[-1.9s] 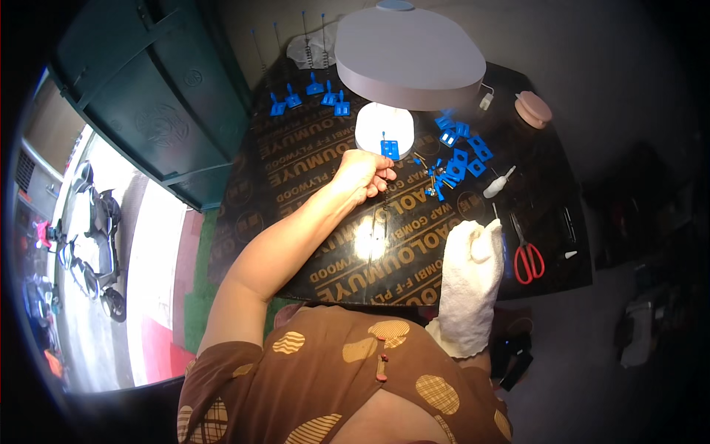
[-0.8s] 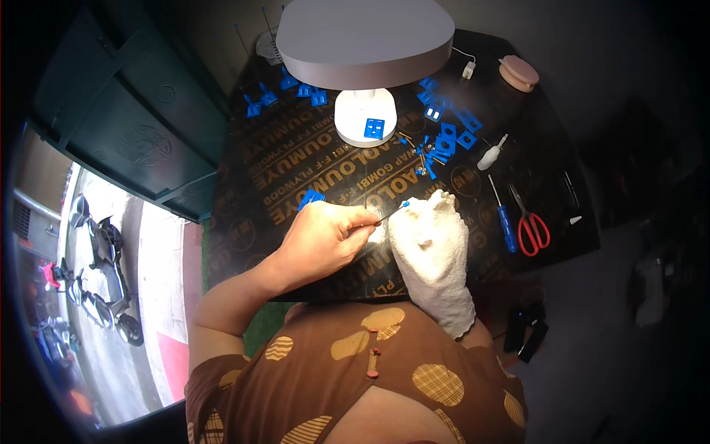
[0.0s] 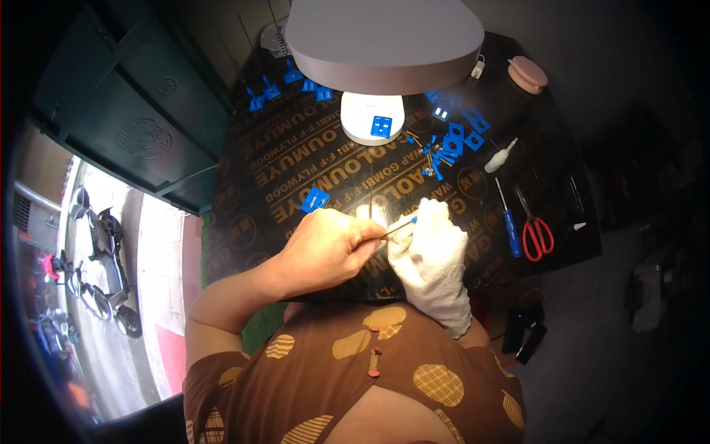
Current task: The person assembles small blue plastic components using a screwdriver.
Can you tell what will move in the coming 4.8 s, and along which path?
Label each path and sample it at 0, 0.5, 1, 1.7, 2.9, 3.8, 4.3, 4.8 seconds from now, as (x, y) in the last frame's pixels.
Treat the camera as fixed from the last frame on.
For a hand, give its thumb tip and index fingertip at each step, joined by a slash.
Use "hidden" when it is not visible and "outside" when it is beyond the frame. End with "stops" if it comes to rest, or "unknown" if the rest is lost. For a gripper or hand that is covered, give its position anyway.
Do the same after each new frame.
left hand: (370, 245)/(380, 236) (368, 251)/(378, 240) (368, 249)/(377, 241) (373, 251)/(381, 245) (372, 252)/(379, 253) (361, 251)/(368, 247) (367, 253)/(375, 253) (367, 252)/(374, 251)
right hand: (402, 233)/(417, 204) (402, 245)/(409, 213) (409, 237)/(415, 209) (404, 233)/(404, 229) (400, 235)/(400, 227) (395, 236)/(400, 221) stops

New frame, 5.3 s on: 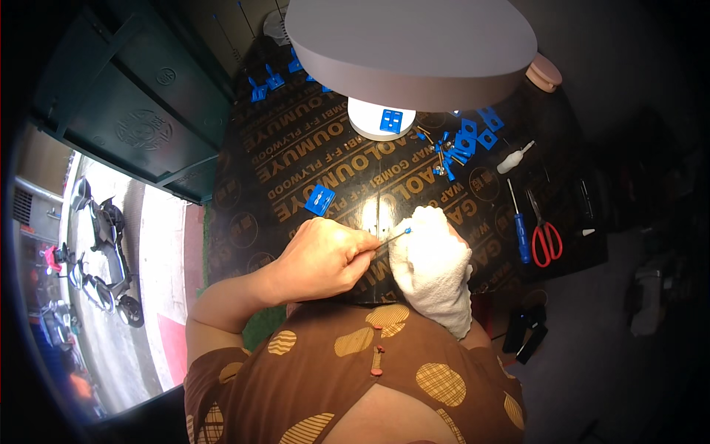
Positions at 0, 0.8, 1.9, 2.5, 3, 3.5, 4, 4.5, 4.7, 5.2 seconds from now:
left hand: (366, 253)/(377, 247) (375, 260)/(386, 262) (371, 256)/(380, 248) (367, 254)/(377, 245) (368, 257)/(377, 249) (365, 256)/(374, 248) (358, 253)/(369, 244) (362, 256)/(371, 250) (359, 253)/(370, 246) (369, 253)/(380, 243)
right hand: (404, 238)/(410, 223) (400, 240)/(404, 236) (406, 242)/(409, 224) (404, 243)/(407, 225) (408, 243)/(408, 235) (405, 247)/(406, 240) (397, 236)/(407, 230) (385, 253)/(392, 238) (400, 257)/(407, 250) (414, 238)/(411, 219)

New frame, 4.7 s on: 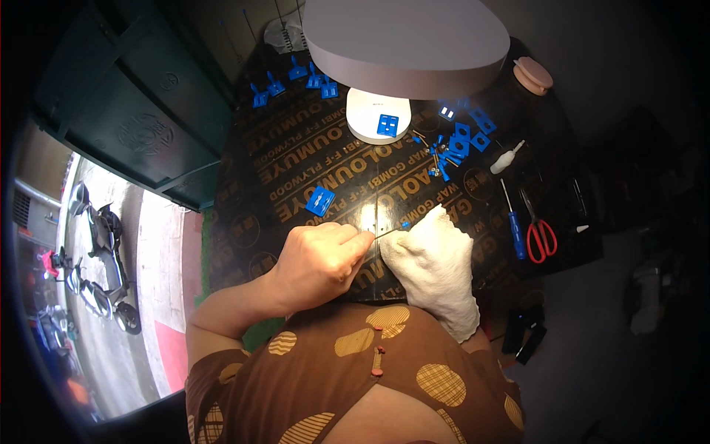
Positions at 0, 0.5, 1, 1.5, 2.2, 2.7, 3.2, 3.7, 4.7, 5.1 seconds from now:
coiled wire antenna with blue tip: (368, 242) (377, 240) (386, 245) (387, 245) (385, 245) (389, 246) (388, 246) (387, 247) (388, 247) (384, 254)
left hand: (359, 250)/(369, 242) (368, 250)/(379, 239) (376, 256)/(384, 245) (388, 250)/(395, 250) (386, 247)/(392, 249) (386, 253)/(393, 255) (387, 251)/(394, 253) (387, 251)/(396, 254) (384, 249)/(392, 248) (387, 256)/(399, 260)
right hand: (398, 254)/(405, 247) (411, 236)/(408, 217) (408, 228)/(413, 215) (407, 223)/(415, 200) (393, 242)/(396, 223) (396, 249)/(403, 227) (392, 251)/(395, 231) (394, 252)/(395, 236) (392, 244)/(395, 219) (388, 246)/(398, 220)

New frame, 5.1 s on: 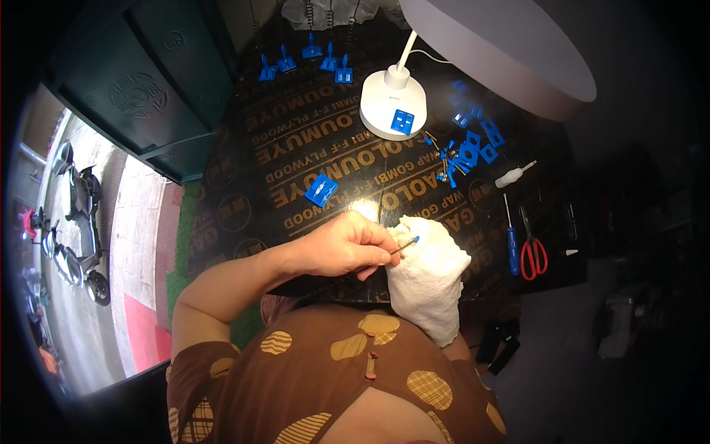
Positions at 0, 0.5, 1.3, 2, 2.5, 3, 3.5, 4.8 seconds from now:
white cloth: (427, 277) (425, 276) (461, 287) (626, 176) (567, 159) stops
coiled wire antenna with blue tip: (387, 255) (388, 255) (380, 248) (378, 234) (379, 232) (381, 206) (387, 196) (411, 169)
left hand: (391, 258)/(401, 263) (389, 259)/(397, 263) (380, 252)/(387, 256) (381, 238)/(386, 242) (384, 234)/(389, 239) (382, 211)/(388, 214) (395, 185)/(403, 190) (388, 134)/(393, 108)
right hand: (392, 247)/(407, 221) (394, 242)/(411, 220) (466, 238)/(487, 232) (658, 162)/(658, 154) (585, 153)/(585, 147) (603, 157)/(604, 147) (406, 227)/(388, 230) (407, 178)/(416, 193)

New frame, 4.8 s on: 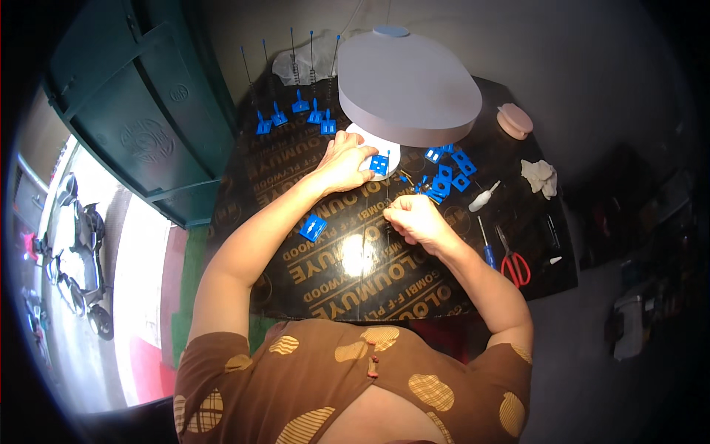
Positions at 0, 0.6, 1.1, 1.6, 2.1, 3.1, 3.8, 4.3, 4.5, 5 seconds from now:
coiled wire antenna with blue tip: (388, 204) (383, 202) (427, 193) (476, 250) (475, 258) (474, 256) (476, 255) (473, 255) (475, 255) (470, 213)
small blue connector pin: hidden hidden hidden hidden hidden hidden hidden hidden (424, 183) (379, 228)
left hand: (369, 176)/(373, 153) (357, 177)/(351, 155) (351, 202)/(351, 196) (388, 200)/(389, 196) (397, 183)/(400, 180) (418, 202)/(418, 198) (416, 203)/(422, 195) (419, 201)/(421, 196) (415, 200)/(419, 194) (379, 231)/(383, 226)
right hand: (386, 212)/(395, 224) (381, 204)/(394, 213) (425, 209)/(430, 220) (466, 262)/(464, 259) (461, 269)/(460, 268) (462, 268)/(460, 267) (463, 266)/(462, 266) (463, 265)/(462, 266) (463, 265)/(463, 266) (464, 221)/(460, 220)

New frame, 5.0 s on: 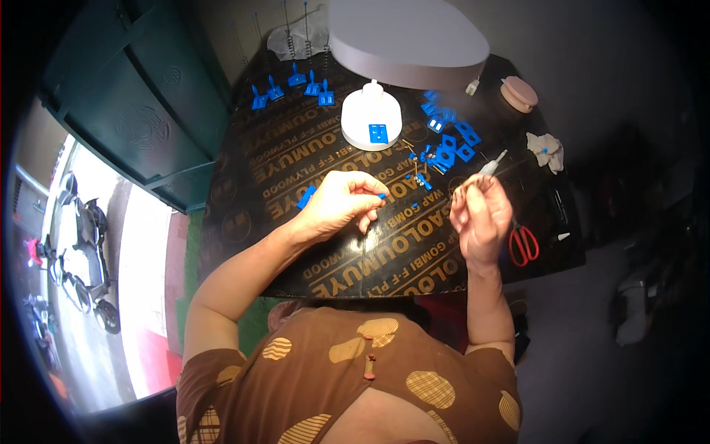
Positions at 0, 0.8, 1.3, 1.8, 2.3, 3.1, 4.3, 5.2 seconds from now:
coiled wire antenna with blue tip: (477, 181) (448, 187) (437, 160) (419, 160) (423, 147) (447, 166) (443, 177) (421, 170)
small blue connector pin: (382, 198) (376, 209) (377, 207) (367, 195) (368, 196) (370, 201) (373, 207) hidden
left hand: (381, 201)/(385, 196) (374, 213)/(377, 210) (375, 211)/(378, 208) (367, 198)/(370, 197) (366, 199)/(369, 197) (370, 205)/(375, 200) (371, 209)/(378, 202) (375, 211)/(378, 198)
right hand: (471, 189)/(467, 188) (445, 192)/(435, 199) (435, 165)/(425, 173) (416, 164)/(404, 166) (420, 148)/(409, 151) (431, 176)/(429, 169) (423, 186)/(426, 175) (414, 175)/(413, 181)

